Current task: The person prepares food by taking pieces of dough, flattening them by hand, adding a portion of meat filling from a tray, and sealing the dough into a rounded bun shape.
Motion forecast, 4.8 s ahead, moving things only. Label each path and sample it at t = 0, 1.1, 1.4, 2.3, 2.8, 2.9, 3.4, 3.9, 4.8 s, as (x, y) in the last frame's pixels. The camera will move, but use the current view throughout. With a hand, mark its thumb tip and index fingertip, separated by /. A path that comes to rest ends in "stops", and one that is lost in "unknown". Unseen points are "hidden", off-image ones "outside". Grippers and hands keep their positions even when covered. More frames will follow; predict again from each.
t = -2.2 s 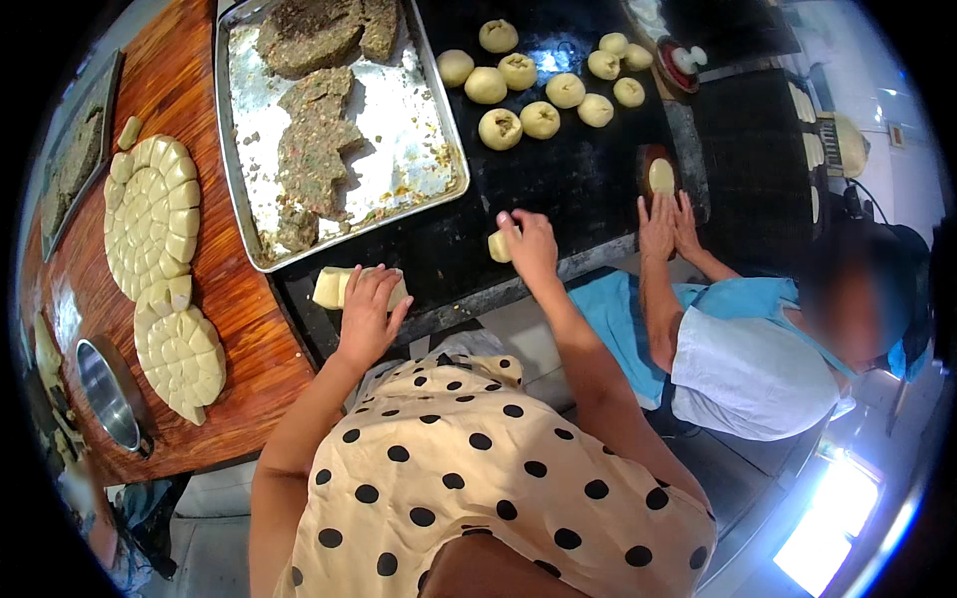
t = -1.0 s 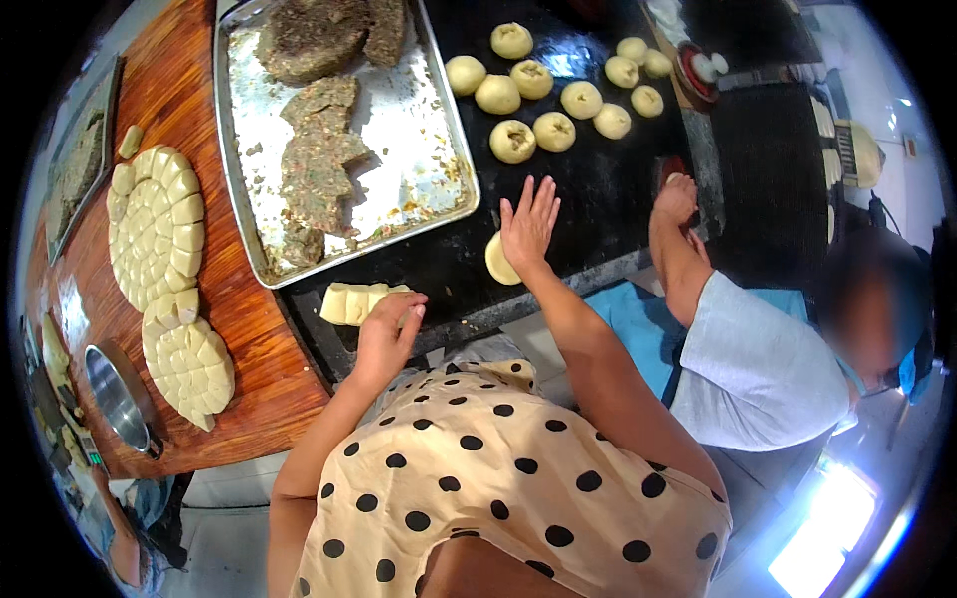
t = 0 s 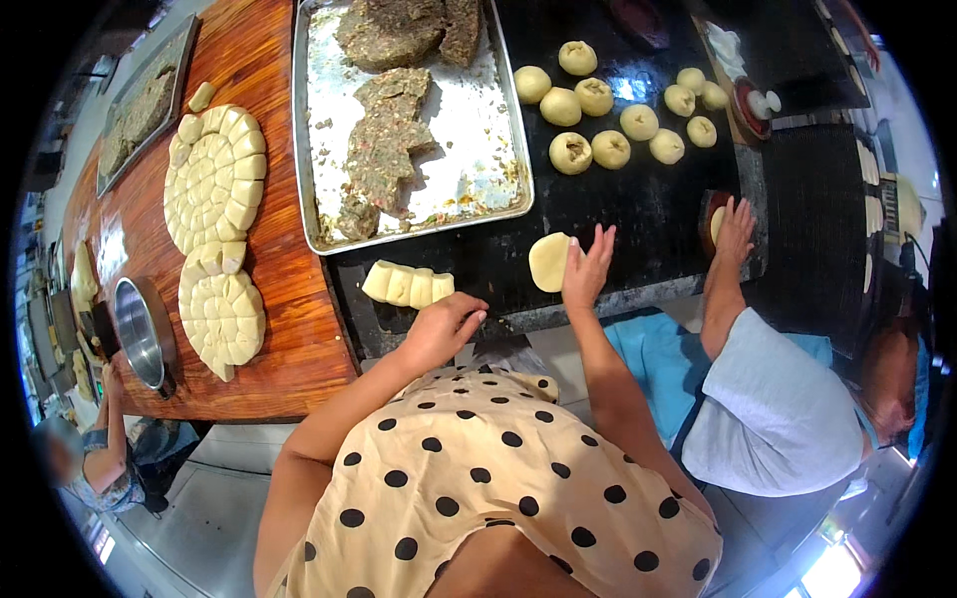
pale dough piece: (552, 262) (416, 273) (395, 270) (419, 203) (480, 215) (489, 221) (501, 230) (512, 219) (493, 246)
chunk of brown meat filling: hidden (427, 136) (427, 143) (424, 204) (481, 227) (493, 231) (505, 239) (512, 227) (492, 252)
left hand: (480, 318)/(482, 311) (401, 258)/(416, 250) (381, 260)/(396, 250) (397, 186)/(421, 175) (461, 208)/(479, 181) (479, 210)/(490, 184) (501, 215)/(502, 184) (512, 206)/(517, 182) (474, 205)/(509, 214)
right hand: (570, 244)/(597, 227) (438, 161)/(441, 117) (427, 164)/(436, 130) (427, 217)/(427, 170) (546, 179)/(506, 162) (541, 179)/(503, 169) (527, 189)/(506, 172) (530, 177)/(505, 163) (511, 213)/(501, 190)

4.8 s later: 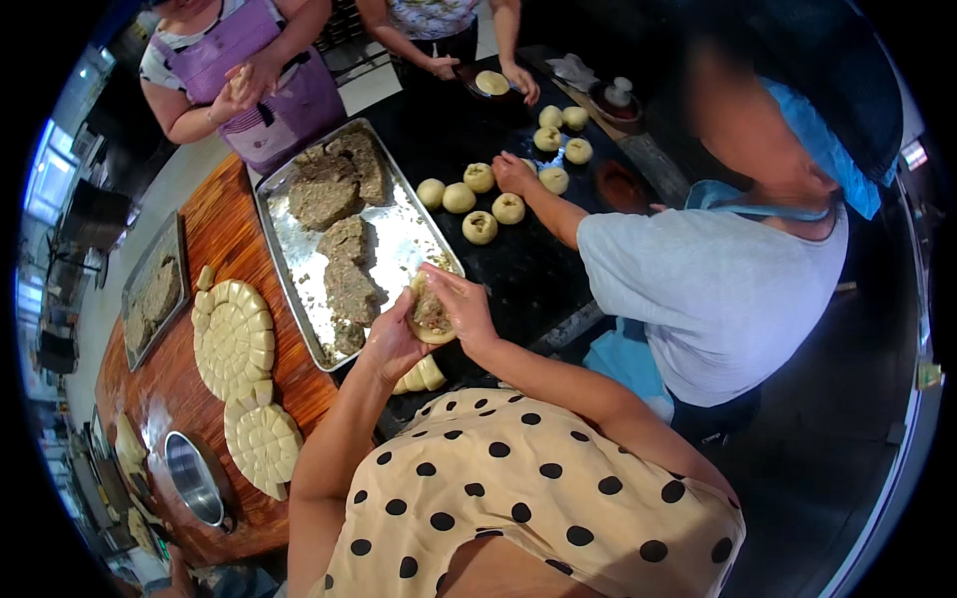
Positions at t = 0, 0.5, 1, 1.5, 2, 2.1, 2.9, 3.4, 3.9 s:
pale dough piece: (432, 308) (397, 303) (406, 286) (417, 268) (419, 287) (419, 291) (405, 302) (393, 300) (405, 311)
chunk of brown meat filling: (431, 311) (395, 306) hidden hidden hidden hidden (402, 298) (387, 292) (403, 312)
left hand: (405, 284)/(435, 283) (360, 279)/(397, 272) (363, 281)/(386, 269) (380, 264)/(397, 256) (399, 259)/(413, 257) (383, 258)/(404, 247) (353, 260)/(392, 250) (360, 278)/(392, 265) (400, 295)/(410, 274)
right hand: (430, 279)/(423, 270) (413, 279)/(404, 262) (381, 289)/(376, 282) (395, 263)/(393, 246) (412, 263)/(398, 258) (421, 250)/(400, 250) (419, 254)/(388, 268) (375, 303)/(373, 262) (403, 347)/(401, 262)

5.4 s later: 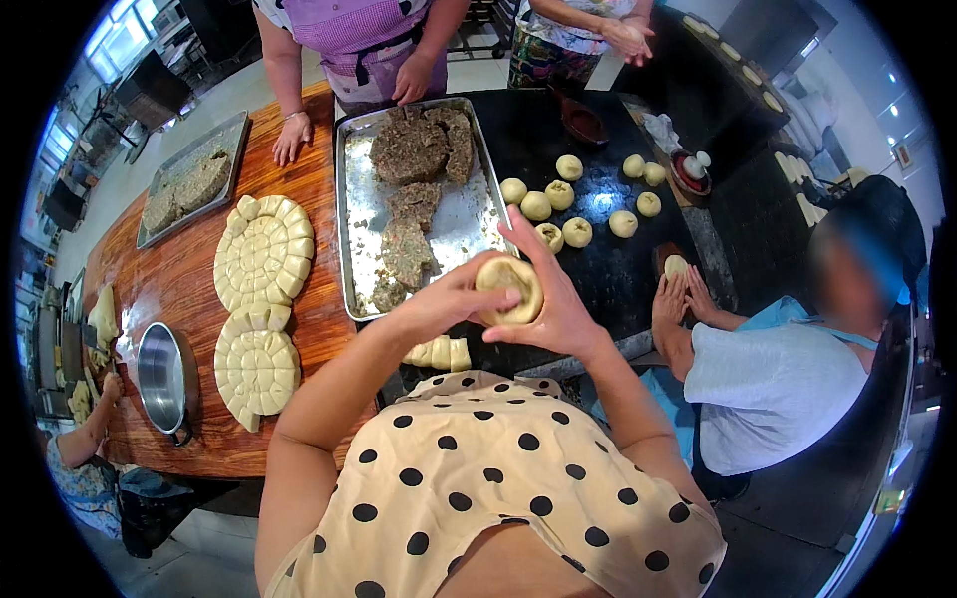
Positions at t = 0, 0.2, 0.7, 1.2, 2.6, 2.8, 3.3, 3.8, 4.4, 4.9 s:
pale dough piece: (508, 292) (515, 282) (504, 278) (512, 275) (503, 282) (496, 287) (494, 288) (490, 279) (498, 306) (505, 306)
left hand: (515, 287)/(518, 260) (507, 269)/(517, 244) (501, 263)/(509, 247) (498, 254)/(508, 237) (484, 226)/(533, 224) (483, 235)/(521, 231) (482, 240)/(512, 244) (468, 233)/(504, 225) (497, 239)/(524, 241) (502, 257)/(522, 261)
right hand: (486, 312)/(504, 238) (484, 305)/(501, 245) (479, 300)/(512, 231) (493, 267)/(501, 230) (477, 286)/(503, 269) (465, 295)/(498, 275) (471, 290)/(485, 248) (506, 258)/(498, 231) (495, 288)/(485, 260) (472, 312)/(478, 249)

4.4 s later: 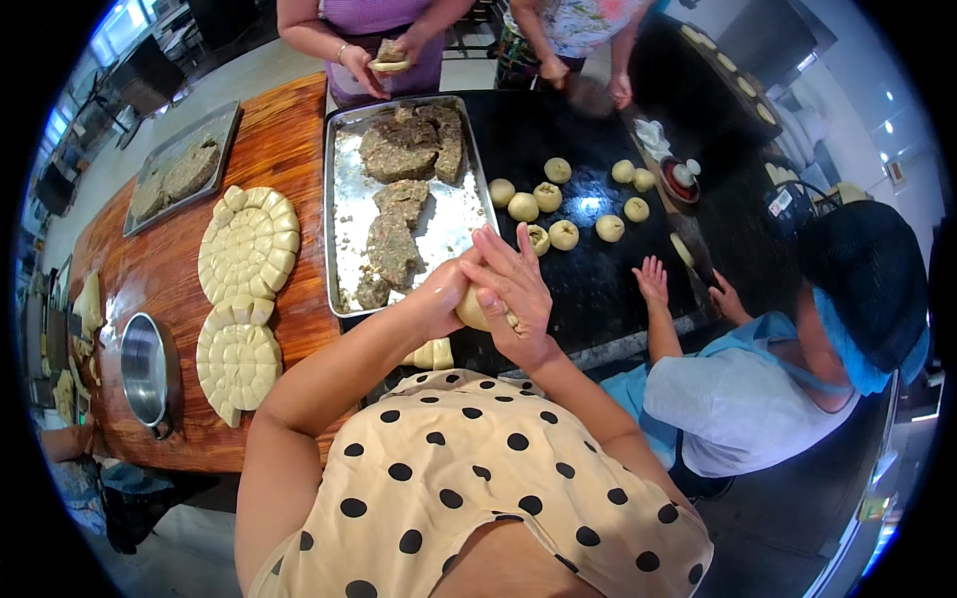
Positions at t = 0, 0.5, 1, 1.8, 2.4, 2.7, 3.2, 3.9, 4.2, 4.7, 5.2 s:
pale dough piece: (481, 306) (489, 307) (472, 298) (486, 328) (490, 289) (500, 298) (539, 278) (583, 213) (583, 213) (583, 213) hidden
pale dough piece: (443, 353) (443, 353) (443, 353) (443, 353) (443, 353) (443, 353) (443, 353) (443, 353) (436, 359) (521, 337) (526, 336)
left hand: (482, 239)/(509, 242) (487, 257)/(507, 262) (473, 250)/(501, 251) (467, 284)/(483, 283) (480, 258)/(501, 264) (497, 260)/(510, 271) (519, 245)/(540, 265) (419, 381)/(430, 340) (416, 374)/(425, 341) (429, 371)/(434, 344) (441, 360)/(441, 344)
right hand: (480, 288)/(471, 260) (456, 312)/(464, 249) (489, 273)/(473, 251) (472, 298)/(470, 288) (484, 281)/(509, 240) (487, 296)/(506, 244) (566, 245)/(544, 245) (476, 343)/(471, 313) (437, 378)/(431, 340) (515, 330)/(532, 325) (501, 316)/(524, 293)

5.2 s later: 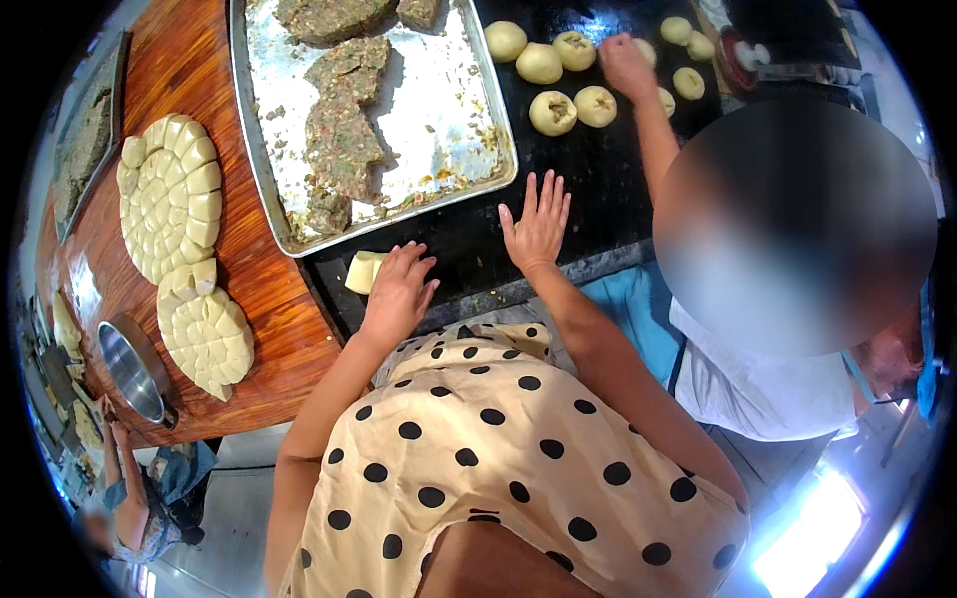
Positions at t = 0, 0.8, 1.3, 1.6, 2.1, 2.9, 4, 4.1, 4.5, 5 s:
pale dough piece: (537, 235) (546, 230) (517, 232) (520, 230) (524, 225) (395, 236) (391, 216) (392, 220) (382, 203) (407, 201)
chunk of brown meat filling: hidden hidden hidden hidden hidden (368, 58) (417, 116) (416, 119) (427, 125) (407, 199)
left hand: (432, 282)/(431, 260) (439, 299)/(438, 279) (450, 310)/(452, 293) (454, 307)/(456, 289) (469, 291)/(468, 273) (364, 218)/(385, 207) (373, 199)/(390, 191) (374, 202)/(390, 192) (349, 185)/(375, 174) (379, 185)/(396, 162)
right hand: (505, 204)/(536, 174) (500, 181)/(530, 153) (515, 197)/(540, 166) (525, 206)/(549, 177) (536, 224)/(551, 218) (389, 64)/(401, 40) (426, 135)/(425, 94) (419, 139)/(419, 97) (419, 154)/(441, 92) (444, 192)/(453, 135)

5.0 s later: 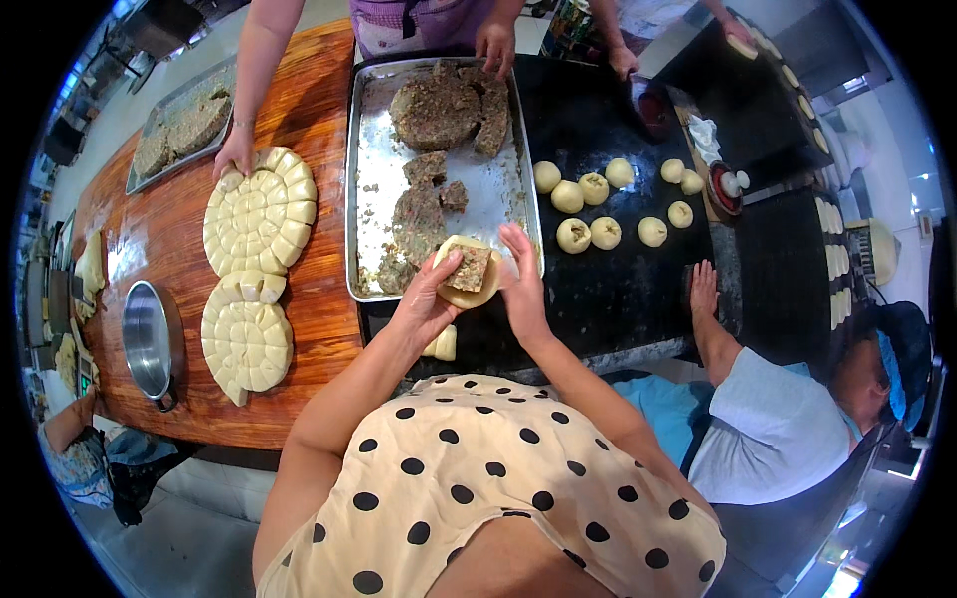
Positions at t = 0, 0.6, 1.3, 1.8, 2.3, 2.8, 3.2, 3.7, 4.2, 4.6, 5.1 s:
pale dough piece: (467, 272) (492, 283) (503, 285) (522, 275) (506, 254) (499, 241) (479, 271) (466, 243) (472, 238) (479, 234) (480, 260)
chunk of brown meat filling: (468, 269) (496, 286) (509, 292) (526, 271) (499, 255) (486, 249) (476, 244) (463, 238) (468, 244) (473, 250) (479, 259)
left hand: (455, 251)/(464, 243) (489, 270)/(491, 249) (506, 268)/(505, 257) (505, 238)/(527, 252) (471, 225)/(495, 226) (482, 223)/(492, 221) (462, 226)/(489, 246) (440, 213)/(466, 215) (459, 218)/(469, 234) (450, 200)/(472, 195) (438, 197)/(492, 209)
right hand: (498, 263)/(507, 231) (518, 251)/(496, 247) (530, 264)/(513, 254) (544, 237)/(525, 238) (507, 235)/(516, 222) (496, 231)/(499, 215) (478, 247)/(472, 237) (505, 223)/(487, 205) (460, 243)/(450, 228) (476, 212)/(474, 190) (516, 223)/(480, 211)

